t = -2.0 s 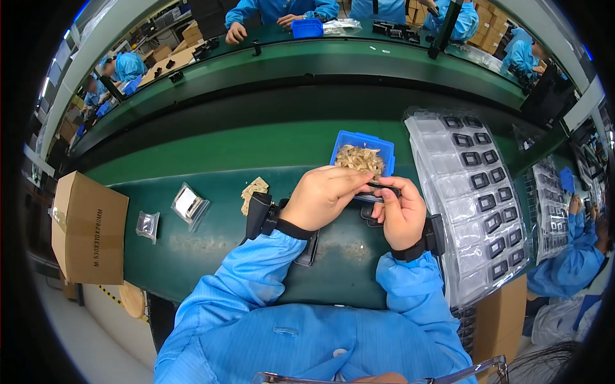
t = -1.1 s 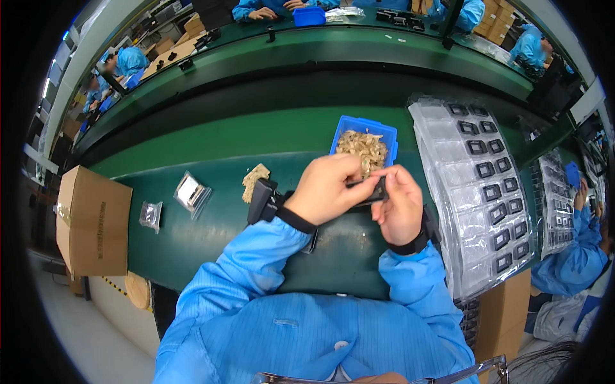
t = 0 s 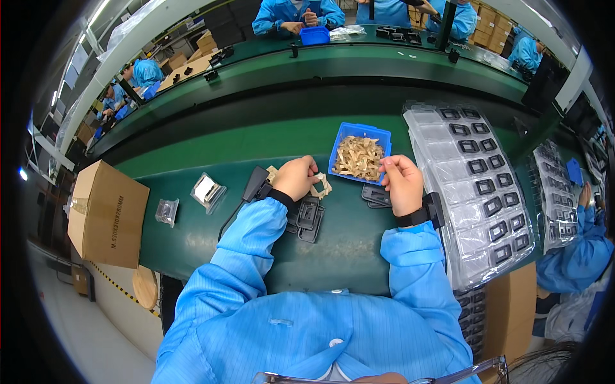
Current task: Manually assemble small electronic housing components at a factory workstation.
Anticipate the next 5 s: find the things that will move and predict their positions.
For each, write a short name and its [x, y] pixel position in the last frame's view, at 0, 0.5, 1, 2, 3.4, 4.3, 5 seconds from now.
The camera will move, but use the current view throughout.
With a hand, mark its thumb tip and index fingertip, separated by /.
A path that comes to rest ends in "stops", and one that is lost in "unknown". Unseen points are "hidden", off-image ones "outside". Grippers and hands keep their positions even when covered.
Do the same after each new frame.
adhesive frame gasket with tan backing: [320, 184] [337, 182] [361, 181] [376, 169] [374, 164] [373, 197] [403, 222]
left hand: [316, 178]/[311, 171] [331, 182]/[331, 176] [354, 172]/[360, 163] [351, 162]/[355, 153] [347, 161]/[344, 158] [361, 199]/[367, 198] [365, 203]/[366, 199]
right hand: [386, 160]/[381, 163] [354, 179]/[357, 170] [366, 174]/[359, 179] [385, 169]/[375, 169] [379, 173]/[382, 171] [380, 211]/[377, 204] [404, 236]/[410, 232]

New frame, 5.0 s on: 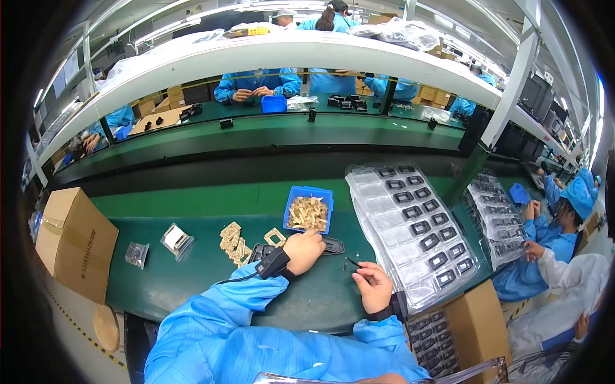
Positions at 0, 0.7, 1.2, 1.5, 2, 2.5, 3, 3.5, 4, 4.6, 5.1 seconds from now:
black plastic housing cover: [329, 245] [326, 292] [327, 294] [326, 294] [328, 291] [326, 290] [326, 291] [326, 290] [325, 293] [328, 293] [331, 286]
adhesive frame gasket with tan backing: [352, 265] [324, 289] [326, 292] [325, 292] [327, 289] [325, 290] [325, 291] [326, 288] [325, 291] [328, 292] [329, 286]
left hand: [318, 252]/[318, 250] [314, 301]/[316, 278] [315, 302]/[319, 287] [314, 303]/[317, 287] [309, 300]/[318, 285] [314, 301]/[318, 287] [314, 302]/[318, 288] [313, 300]/[316, 287] [313, 304]/[317, 291] [313, 303]/[318, 289] [318, 297]/[321, 286]
right hand: [354, 277]/[359, 272] [335, 298]/[336, 287] [332, 301]/[335, 287] [332, 302]/[334, 286] [335, 299]/[335, 282] [333, 298]/[332, 282] [332, 299]/[332, 285] [335, 298]/[335, 282] [336, 301]/[335, 284] [335, 298]/[334, 283] [337, 294]/[337, 278]

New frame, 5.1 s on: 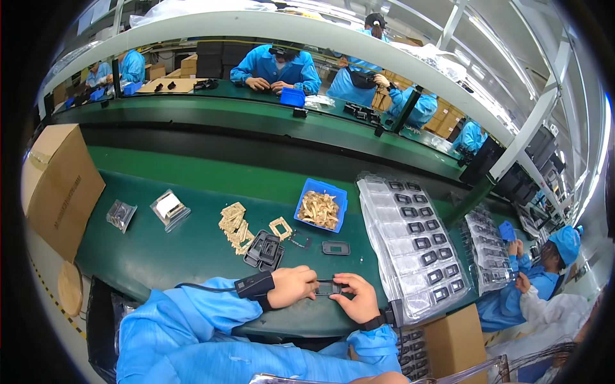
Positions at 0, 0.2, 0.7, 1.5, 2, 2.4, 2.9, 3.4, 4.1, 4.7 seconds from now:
black plastic housing cover: [327, 288] [327, 286] [328, 285] [322, 290] [322, 294] [324, 293] [343, 238] [329, 215] [326, 216] [338, 217]
left hand: [313, 298]/[318, 287] [315, 298]/[318, 291] [316, 297]/[317, 291] [314, 281]/[317, 269] [319, 286]/[322, 276] [323, 280]/[323, 275] [338, 234]/[338, 228] [327, 209]/[328, 202] [325, 205]/[324, 202] [329, 213]/[334, 196]
right hand: [333, 297]/[336, 281] [334, 295]/[337, 279] [334, 294]/[335, 279] [338, 285]/[341, 272] [332, 292]/[333, 282] [334, 283]/[336, 282] [355, 237]/[354, 226] [338, 216]/[343, 213] [329, 231]/[338, 222] [342, 219]/[342, 214]

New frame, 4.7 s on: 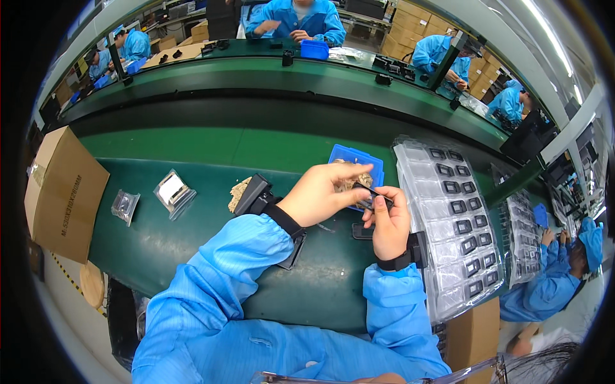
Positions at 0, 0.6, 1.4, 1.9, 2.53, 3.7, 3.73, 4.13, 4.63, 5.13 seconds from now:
black plastic housing cover: [372, 196] [378, 204] [368, 209] [367, 200] [367, 195] [368, 185] [367, 185] [371, 186] [370, 186] [360, 188]
left hand: [361, 192]/[368, 169] [365, 205]/[375, 191] [363, 203]/[364, 196] [369, 199]/[359, 194] [358, 186]/[361, 178] [361, 199]/[364, 191] [361, 200]/[364, 193] [363, 197]/[367, 186] [361, 204]/[364, 197] [348, 186]/[345, 180]
right hand: [377, 197]/[376, 191] [379, 206]/[381, 196] [393, 200]/[376, 196] [371, 203]/[373, 186] [385, 193]/[378, 186] [361, 211]/[369, 190] stops

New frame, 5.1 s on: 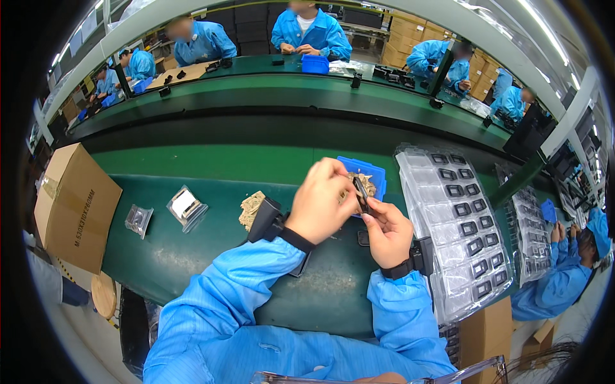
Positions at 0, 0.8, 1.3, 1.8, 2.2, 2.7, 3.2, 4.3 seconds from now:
black plastic housing cover: [362, 197] [373, 209] [378, 211] [375, 212] [374, 216] [368, 217] [307, 241] [303, 252]
adhesive frame gasket with tan backing: [309, 213] [309, 213] [309, 213] [309, 213] [309, 213] [309, 213] [309, 213] [337, 221]
left hand: [351, 195]/[348, 190] [367, 201]/[373, 189] [363, 210]/[376, 196] [362, 209]/[376, 196] [366, 210]/[375, 200] [363, 209]/[358, 209] [308, 223]/[297, 224] [332, 213]/[332, 209]
right hand: [366, 216]/[367, 202] [386, 203]/[379, 200] [382, 208]/[380, 201] [382, 209]/[379, 203] [386, 208]/[382, 204] [393, 204]/[375, 205] [405, 195]/[387, 197] [346, 216]/[343, 214]

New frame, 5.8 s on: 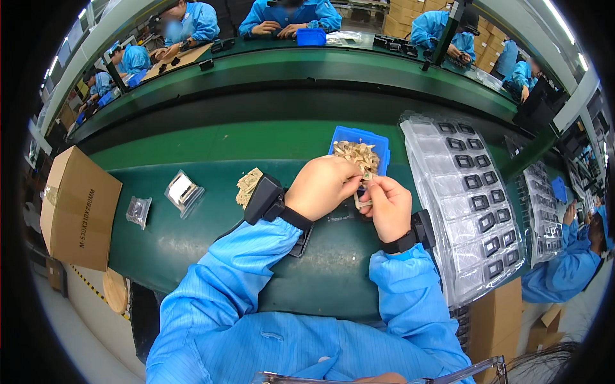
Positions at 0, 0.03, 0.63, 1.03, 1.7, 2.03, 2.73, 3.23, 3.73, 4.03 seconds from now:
adhesive frame gasket with tan backing: [364, 195] [365, 196] [362, 195] [366, 200] [368, 205] [370, 205] [369, 207] [365, 207] [359, 206] [374, 177]
left hand: [358, 181]/[357, 173] [357, 182]/[356, 174] [342, 167]/[346, 159] [354, 182]/[360, 174] [352, 198]/[357, 192] [353, 199]/[355, 193] [358, 197]/[360, 192] [356, 193]/[358, 189] [344, 169]/[346, 164] [348, 167]/[353, 153]
right hand: [368, 184]/[361, 181] [369, 183]/[362, 181] [366, 187]/[360, 190] [367, 188]/[361, 191] [369, 191]/[361, 195] [369, 191]/[363, 196] [370, 193]/[365, 197] [369, 192]/[363, 196] [363, 193]/[358, 198] [379, 177]/[373, 177]

